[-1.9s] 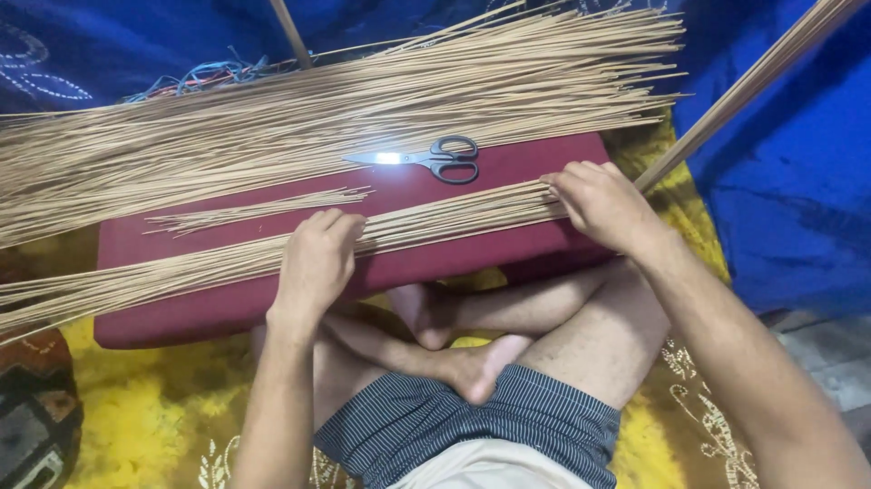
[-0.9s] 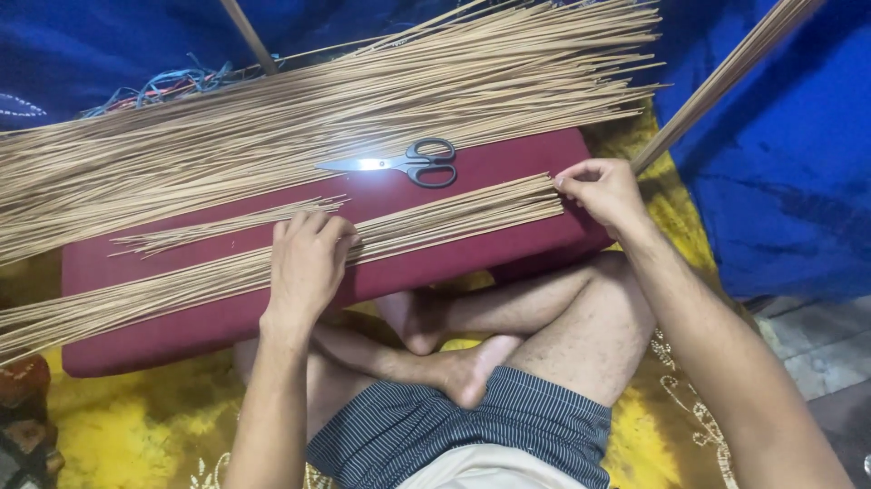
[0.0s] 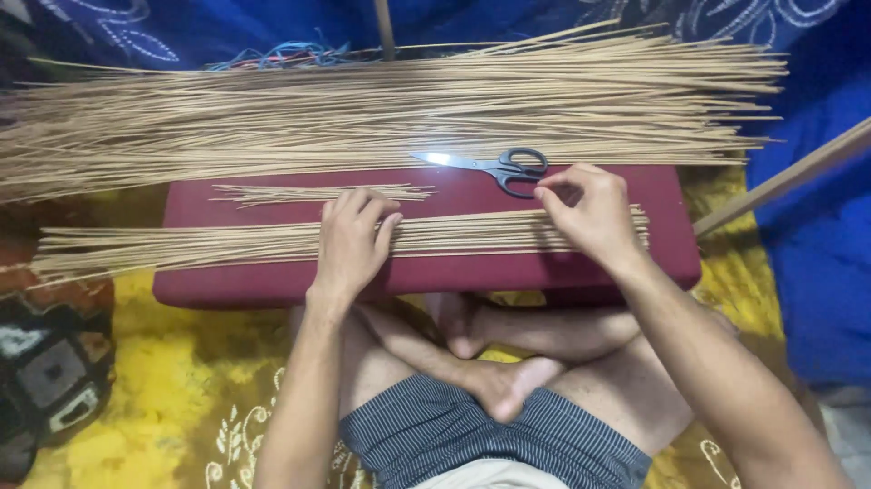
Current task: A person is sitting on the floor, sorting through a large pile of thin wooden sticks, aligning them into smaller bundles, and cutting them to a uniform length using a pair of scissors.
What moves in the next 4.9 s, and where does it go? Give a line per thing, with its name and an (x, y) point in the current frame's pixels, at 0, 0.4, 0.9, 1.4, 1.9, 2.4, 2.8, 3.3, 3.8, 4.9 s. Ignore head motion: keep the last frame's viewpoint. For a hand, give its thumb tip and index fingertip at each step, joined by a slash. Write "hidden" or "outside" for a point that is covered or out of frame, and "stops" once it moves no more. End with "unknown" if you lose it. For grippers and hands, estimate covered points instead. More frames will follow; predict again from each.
long thin wooden stick: hidden hidden hidden (366, 153) (399, 155) (407, 133) (429, 155) (418, 214) (391, 220) (429, 227)
left hand: (399, 218)/(398, 213) (318, 193)/(316, 187) (310, 185)/(307, 179) (305, 183)/(304, 180) (329, 182)/(326, 176) (344, 187)/(344, 180) (421, 185)/(410, 157) (406, 218)/(398, 216) (438, 221)/(430, 220) (471, 231)/(473, 227)
right hand: (543, 196)/(540, 188) (377, 167)/(374, 161) (352, 146)/(363, 150) (369, 158)/(374, 159) (406, 154)/(409, 152) (412, 130)/(415, 131) (457, 174)/(457, 174) (560, 216)/(557, 211) (596, 223)/(592, 213) (641, 231)/(644, 224)

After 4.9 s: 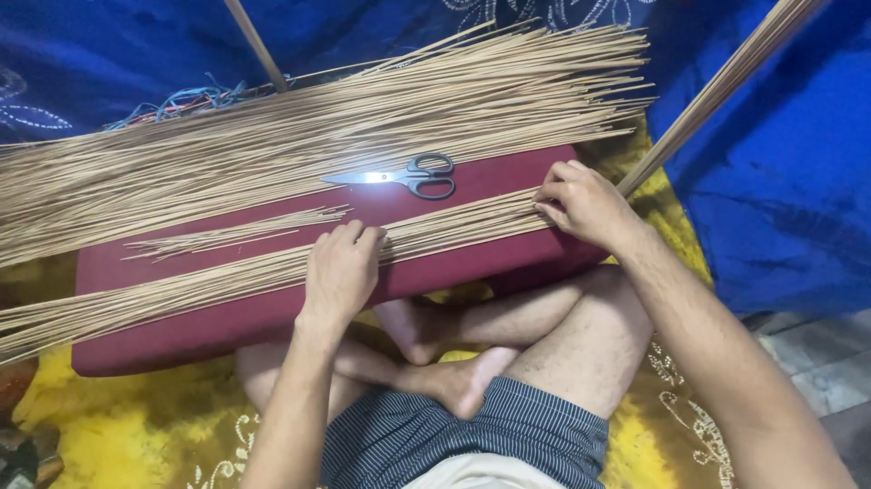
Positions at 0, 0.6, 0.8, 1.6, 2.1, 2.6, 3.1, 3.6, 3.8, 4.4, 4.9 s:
long thin wooden stick: (340, 246) (323, 232) (322, 234) (318, 242) (333, 258) (327, 261) (356, 246) (365, 258) (371, 258) (377, 261) (401, 250)
left hand: (380, 242)/(380, 237) (367, 228)/(370, 224) (363, 226)/(359, 230) (355, 242)/(350, 256) (417, 251)/(417, 251) (387, 251)/(380, 243) (358, 247)/(345, 237) (370, 255)/(352, 242) (355, 255)/(343, 253) (358, 255)/(341, 258) (340, 259)/(326, 246)
right hand: (542, 210)/(543, 203) (550, 193)/(542, 183) (550, 180)/(555, 159) (546, 189)/(562, 161) (463, 242)/(456, 245) (467, 251)/(459, 245) (487, 261)/(479, 258) (455, 272)/(449, 273) (458, 271)/(457, 275) (438, 279)/(427, 281) (433, 263)/(412, 265)

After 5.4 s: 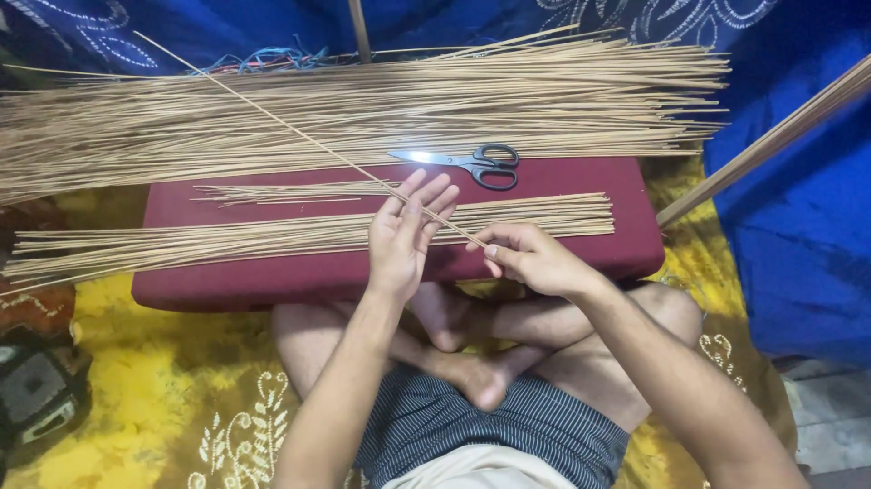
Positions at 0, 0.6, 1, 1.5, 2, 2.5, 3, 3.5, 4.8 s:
black-handled scissors: (465, 162) (470, 159) (469, 169) (437, 180) (411, 197) (400, 200) (394, 206) (431, 167) (469, 158)
long thin wooden stick: (460, 232) (444, 244) (432, 243) (438, 248) (446, 254) (450, 258) (462, 269) (541, 322) (552, 231)
left hand: (415, 198)/(419, 170) (393, 211)/(403, 195) (389, 216)/(399, 197) (392, 216)/(401, 199) (394, 222)/(404, 205) (396, 222)/(407, 204) (399, 222)/(411, 208) (396, 219)/(410, 206) (282, 167)/(288, 150)
right hand: (492, 248)/(469, 246) (506, 175)/(508, 161) (504, 194)/(507, 179) (459, 213)/(498, 192) (446, 214)/(462, 192) (436, 201)/(448, 178) (429, 209)/(442, 186) (457, 187)/(463, 159) (496, 216)/(500, 235)

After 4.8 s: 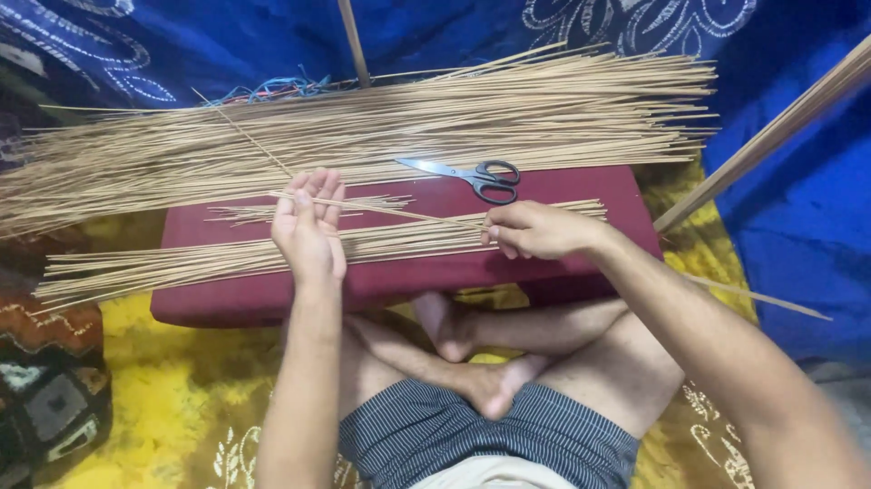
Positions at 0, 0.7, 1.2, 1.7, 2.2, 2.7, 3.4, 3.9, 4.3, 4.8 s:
long thin wooden stick: (551, 242) (658, 240) (576, 222) (466, 233) (437, 225) (418, 228) hidden hidden hidden hidden
left hand: (296, 190)/(301, 175) (454, 244)/(452, 238) (401, 239)/(394, 227) (393, 231)/(389, 232) (431, 219)/(427, 224) (447, 225)/(440, 230) (446, 230)/(435, 225) (434, 234)/(429, 226) (320, 212)/(316, 210) (299, 223)/(298, 212)
right hand: (497, 229)/(502, 247) (486, 239)/(482, 245) (538, 227)/(528, 229) (562, 225)/(551, 224) (577, 213)/(572, 212) (616, 213)/(613, 204) (610, 220)/(614, 210) (613, 215)/(615, 206) (481, 204)/(479, 201) (320, 198)/(328, 197)

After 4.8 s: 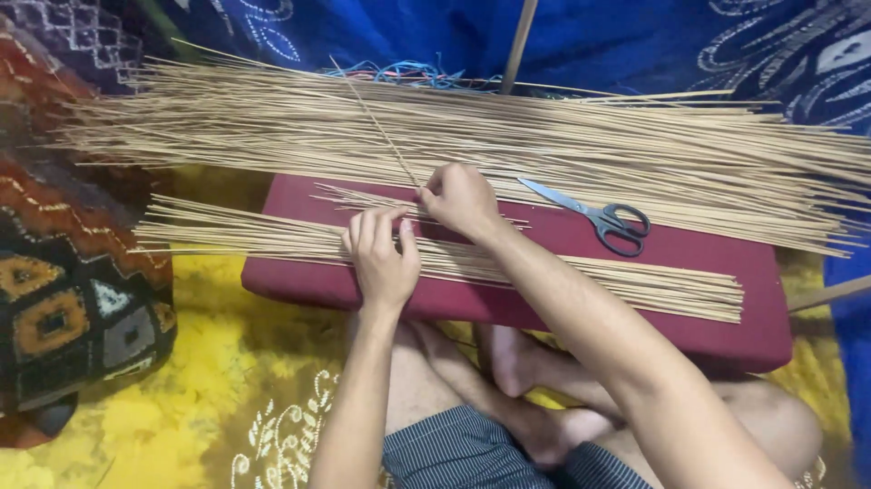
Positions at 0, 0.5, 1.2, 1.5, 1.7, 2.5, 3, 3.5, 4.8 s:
black-handled scissors: (592, 213) (592, 213) (573, 213) (570, 232) stops
short thin stick piece: (377, 125) (430, 198) hidden hidden hidden hidden hidden hidden hidden
long thin wooden stick: hidden hidden hidden hidden hidden (472, 192) (511, 191) (520, 248) (507, 260)
left hand: (406, 222)/(409, 212) (404, 221)/(409, 211) (407, 223)/(414, 219) (406, 222)/(413, 219) (405, 222)/(413, 217) (409, 224)/(417, 221) (417, 230)/(425, 225) (575, 257)/(592, 249) (585, 274)/(587, 268)
right hand: (424, 197)/(429, 196) (472, 215)/(475, 210) (586, 228)/(593, 216) (590, 231)/(594, 224) (579, 209)/(582, 208) (588, 202)/(594, 211) (626, 209)/(631, 216) (620, 262)/(626, 264) (750, 296)/(748, 288)

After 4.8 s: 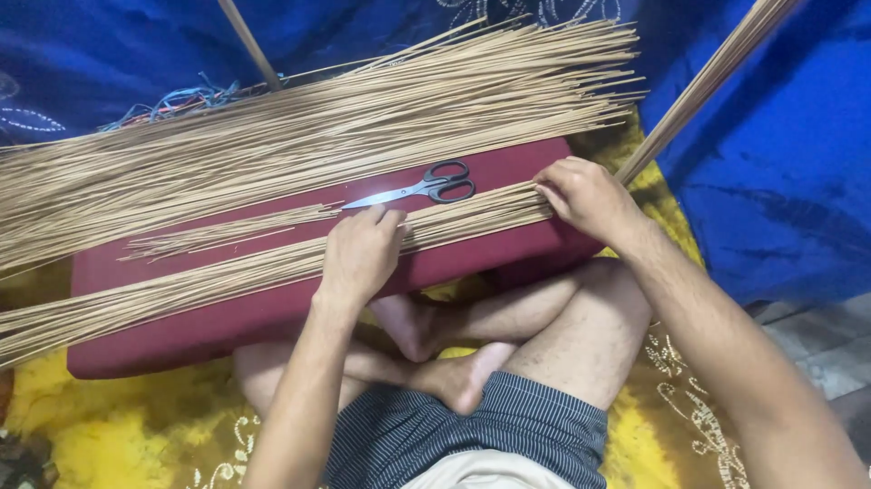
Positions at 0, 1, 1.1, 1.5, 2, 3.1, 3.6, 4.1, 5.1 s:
long thin wooden stick: (327, 243) (318, 244) (316, 244) (315, 242) (315, 247) (290, 251) (346, 238) (366, 251) (382, 256)
left hand: (403, 227)/(400, 220) (383, 237)/(388, 234) (375, 240)/(384, 239) (377, 236)/(376, 248) (380, 244)/(374, 260) (363, 240)/(353, 242) (362, 240)/(354, 233) (390, 254)/(380, 251) (362, 251)/(361, 251)
right hand: (545, 189)/(540, 183) (542, 208)/(534, 205) (545, 202)/(537, 193) (544, 186)/(554, 159) (542, 189)/(556, 163) (505, 233)/(506, 232) (497, 239)/(493, 241) (446, 265)/(437, 264) (411, 271)/(397, 270)

